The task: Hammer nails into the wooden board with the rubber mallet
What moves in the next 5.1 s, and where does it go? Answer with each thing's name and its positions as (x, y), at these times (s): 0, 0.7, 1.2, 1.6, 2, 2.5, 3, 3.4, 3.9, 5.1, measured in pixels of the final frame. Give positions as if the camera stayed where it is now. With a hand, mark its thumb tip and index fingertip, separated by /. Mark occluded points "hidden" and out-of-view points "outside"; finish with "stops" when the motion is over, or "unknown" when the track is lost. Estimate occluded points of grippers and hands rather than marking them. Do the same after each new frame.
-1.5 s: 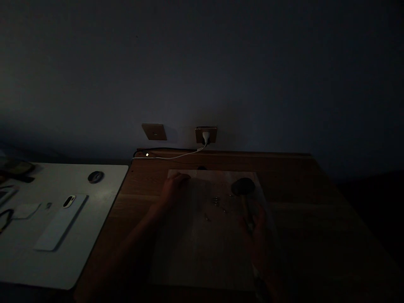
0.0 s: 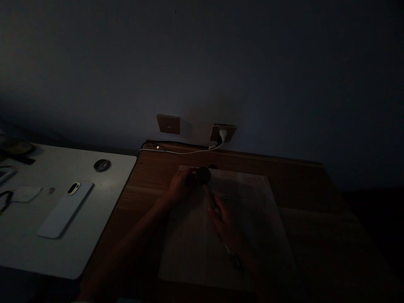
rubber mallet: (213, 202) (255, 217) (290, 229) (277, 226) (271, 225) (263, 223) (244, 216) (226, 205) hidden (257, 217)
left hand: (195, 183)/(198, 170) (201, 184)/(206, 175) (246, 203)/(245, 209) (203, 181)/(208, 179) (199, 181)/(203, 181) (200, 181)/(204, 182) (202, 182)/(205, 182) (201, 182)/(206, 176) (198, 182)/(205, 171) (218, 192)/(221, 194)

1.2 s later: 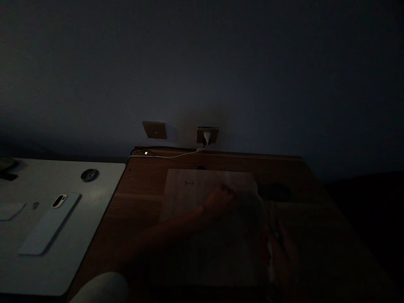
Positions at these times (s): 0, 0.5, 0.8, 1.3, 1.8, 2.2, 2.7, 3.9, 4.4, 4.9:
rubber mallet: (273, 221) (263, 220) (258, 219) (250, 218) (232, 214) (215, 205) hidden (245, 214) (244, 214) (240, 214)
left hand: (234, 201)/(233, 207) (192, 183)/(196, 181) (189, 184)/(192, 183) (189, 183)/(193, 184) (191, 185)/(194, 184) (190, 184)/(195, 178) (188, 184)/(194, 173) (207, 193)/(209, 194) (196, 184)/(201, 182) (196, 185)/(200, 183)
right hand: (264, 221)/(266, 226) (256, 222)/(259, 217) unknown

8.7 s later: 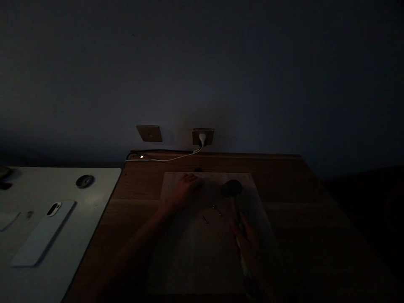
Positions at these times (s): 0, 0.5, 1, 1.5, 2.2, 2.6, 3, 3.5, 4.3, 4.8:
rubber mallet: (237, 216) (237, 216) (225, 209) (218, 210) (237, 212) (236, 214) (235, 213) (234, 211) (238, 213) (240, 214)
left hand: (199, 187)/(202, 187) (200, 186)/(203, 186) (198, 186)/(205, 174) (197, 187)/(204, 172) (210, 210)/(213, 209) (213, 206)/(214, 206) (208, 185)/(212, 184) (207, 185)/(211, 181) (204, 186)/(212, 176) (214, 212)/(222, 208)
right hand: (231, 220)/(235, 212) (231, 220)/(234, 211) (218, 212)/(220, 203) (211, 212)/(215, 203) (229, 214)/(233, 205) (230, 215)/(231, 207) (230, 216)/(232, 207) (227, 214)/(228, 206) unknown

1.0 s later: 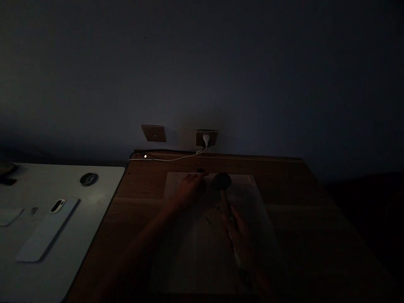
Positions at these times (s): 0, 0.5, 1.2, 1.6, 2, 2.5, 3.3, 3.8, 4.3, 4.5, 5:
rubber mallet: (228, 210) (220, 210) (239, 213) (238, 214) (237, 214) (236, 212) (240, 214) stops
left hand: (201, 187)/(207, 175) (199, 187)/(206, 173) (212, 210)/(215, 209) (216, 207)/(217, 206) (210, 186)/(214, 185) (210, 186)/(213, 182) (207, 187)/(214, 177) (217, 212)/(225, 209) (219, 192)/(221, 190) (219, 186)/(222, 185) (220, 188)/(223, 186)
right hand: (221, 212)/(222, 204) (214, 212)/(217, 204) (232, 215)/(235, 206) (232, 216)/(233, 208) (233, 216)/(234, 208) (230, 215)/(230, 207) unknown

